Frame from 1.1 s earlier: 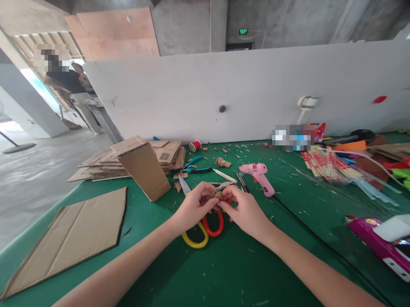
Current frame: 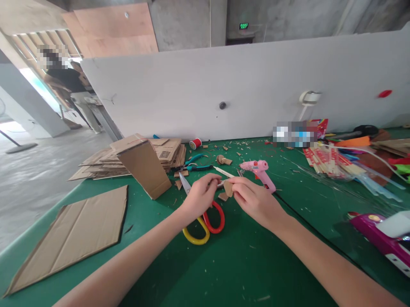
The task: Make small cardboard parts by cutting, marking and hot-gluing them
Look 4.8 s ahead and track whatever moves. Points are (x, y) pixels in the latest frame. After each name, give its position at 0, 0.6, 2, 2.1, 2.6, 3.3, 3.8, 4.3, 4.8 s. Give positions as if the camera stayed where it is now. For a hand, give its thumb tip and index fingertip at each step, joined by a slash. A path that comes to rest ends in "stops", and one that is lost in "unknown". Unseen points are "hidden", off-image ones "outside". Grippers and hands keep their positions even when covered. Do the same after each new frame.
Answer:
metal hole punch pliers: (225, 182) (225, 182) (206, 186) (205, 188) (214, 180) (231, 179) (224, 182) (223, 183) (222, 187)
small cardboard piece: (227, 188) (214, 187) (202, 171) (205, 171) (210, 176) (210, 170) (210, 170) (207, 171) (207, 175)
left hand: (219, 182)/(224, 181) (215, 185)/(213, 182) (203, 170)/(200, 173) (205, 171)/(202, 173) (209, 176)/(209, 176) (209, 172)/(210, 172) (210, 167)/(209, 174) (209, 170)/(205, 177) (207, 174)/(205, 179)
right hand: (237, 191)/(230, 195) (241, 185)/(236, 183) (214, 186)/(205, 178) (216, 188)/(204, 179) (217, 186)/(219, 173) (225, 181)/(221, 181) (217, 184)/(220, 199) (214, 190)/(220, 198) (216, 192)/(225, 200)

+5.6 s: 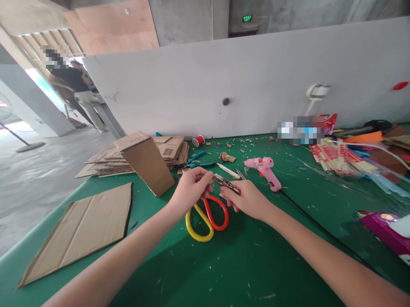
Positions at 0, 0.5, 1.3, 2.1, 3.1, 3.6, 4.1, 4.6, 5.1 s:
left hand: (213, 173)/(211, 181) (214, 174)/(209, 184) (212, 178)/(208, 187) (217, 176)/(215, 184) (217, 175)/(212, 183) (219, 177)/(215, 186) (212, 177)/(213, 180) (206, 174)/(210, 174) (205, 177)/(209, 173)
right hand: (221, 188)/(228, 202) (228, 177)/(231, 201) (226, 180)/(232, 204) (225, 177)/(228, 199) (223, 179)/(223, 200) (223, 187)/(221, 200) (222, 189)/(227, 194) (224, 187)/(232, 188) (224, 187)/(234, 187)

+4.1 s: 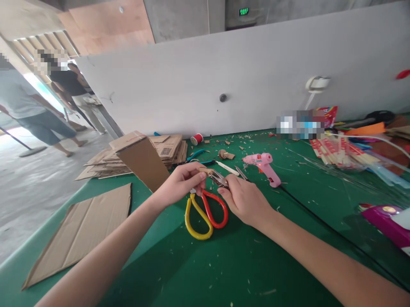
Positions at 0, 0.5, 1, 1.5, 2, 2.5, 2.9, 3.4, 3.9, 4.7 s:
metal hole punch pliers: (220, 180) (221, 178) (221, 180) (221, 181) (220, 182) (220, 181) (219, 182) (223, 183) (223, 185) (223, 188)
small cardboard piece: (206, 171) (203, 169) (203, 171) (201, 174) (201, 173) (203, 174) (205, 177) (209, 179) (211, 182) (211, 186)
left hand: (209, 175)/(210, 178) (203, 172)/(207, 172) (201, 176)/(206, 171) (202, 179)/(204, 174) (203, 176)/(205, 172) (205, 177)/(207, 175) (205, 176)/(209, 177) (207, 175)/(212, 174) (211, 180)/(213, 175) (214, 186)/(214, 183)
right hand: (219, 187)/(225, 191) (222, 185)/(230, 186) (221, 185)/(232, 184) (220, 185)/(233, 185) (220, 186)/(230, 185) (221, 187)/(231, 186) (220, 187)/(230, 188) (221, 185)/(230, 194) (225, 175)/(222, 199) (224, 176)/(224, 204)

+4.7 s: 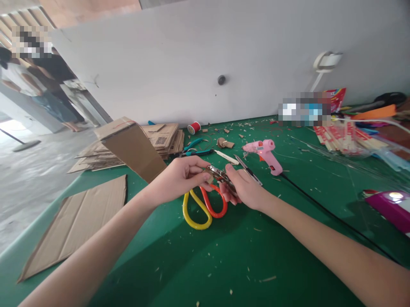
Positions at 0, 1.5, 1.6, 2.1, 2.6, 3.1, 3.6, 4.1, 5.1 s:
metal hole punch pliers: (222, 177) (222, 180) (223, 179) (228, 178) (237, 162) (228, 145) hidden hidden (214, 182)
small cardboard piece: (209, 176) (210, 176) (212, 177) (210, 181) (213, 176) (215, 167) hidden hidden hidden
left hand: (212, 176)/(211, 172) (218, 178)/(216, 180) (219, 176)/(219, 183) (226, 185)/(227, 179) (223, 181)/(222, 171) (217, 177)/(216, 156) (241, 92)/(252, 123) (240, 102)/(243, 130) (192, 113)/(220, 130)
right hand: (223, 164)/(223, 194) (224, 168)/(233, 190) (224, 168)/(233, 187) (234, 165)/(245, 180) (270, 118)/(246, 139) (259, 83)/(224, 121) (213, 109)/(213, 143) (213, 112)/(216, 148) (219, 120)/(212, 153)

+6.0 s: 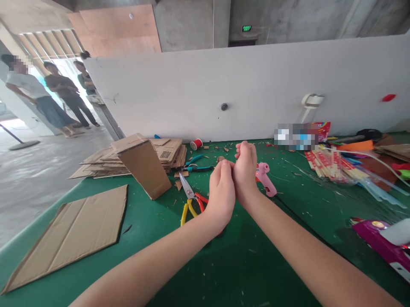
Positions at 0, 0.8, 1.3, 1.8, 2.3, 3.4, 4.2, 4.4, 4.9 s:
metal hole punch pliers: hidden (215, 191) (221, 200) (207, 166) hidden (245, 165) (234, 165) (232, 166) (232, 176)
small cardboard piece: hidden (216, 205) (212, 194) (209, 184) hidden (246, 192) hidden hidden hidden
red and yellow scissors: (192, 203) (192, 203) (192, 203) (192, 203) (192, 203) (186, 213) (171, 205) stops
left hand: (226, 159)/(238, 170) (206, 131)/(221, 174) (214, 137)/(219, 175) (192, 127)/(217, 153) (227, 153)/(234, 153) (190, 245)/(198, 224) (234, 179)/(230, 181) (228, 178)/(225, 182) (236, 185)/(228, 181)
right hand: (246, 140)/(240, 150) (221, 136)/(201, 162) (220, 139)/(224, 173) (228, 133)/(213, 148) (227, 145)/(219, 158) (243, 129)/(239, 144) (255, 124)/(240, 141) (256, 125)/(240, 145) (254, 120)/(243, 153)

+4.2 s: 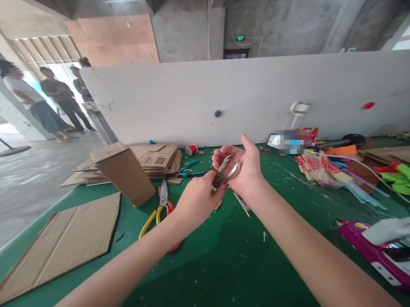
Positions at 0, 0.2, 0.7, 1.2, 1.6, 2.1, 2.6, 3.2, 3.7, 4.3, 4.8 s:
metal hole punch pliers: (224, 172) (222, 173) (221, 183) (215, 201) (215, 200) (216, 199) (212, 201) (245, 160) (257, 152) (266, 149) hidden
small cardboard piece: hidden hidden hidden (215, 212) (215, 213) (215, 211) (212, 217) (219, 178) (225, 177) (222, 179) (201, 167)
left hand: (224, 185)/(221, 187) (219, 184)/(217, 188) (226, 191)/(220, 187) (205, 146)/(239, 165) (210, 147)/(215, 180) (213, 146)/(214, 178) (208, 148)/(211, 181) (227, 188)/(226, 188) (224, 181)/(225, 178) (223, 182)/(218, 181) (208, 157)/(204, 165)
right hand: (242, 134)/(228, 150) (242, 135)/(228, 154) (240, 130)/(231, 161) (221, 143)/(219, 186) (222, 144)/(219, 179) (222, 145)/(219, 178) (220, 147)/(217, 180) (276, 121)/(264, 141) (300, 108)/(281, 136) (306, 107)/(292, 127) (201, 191)/(209, 198)

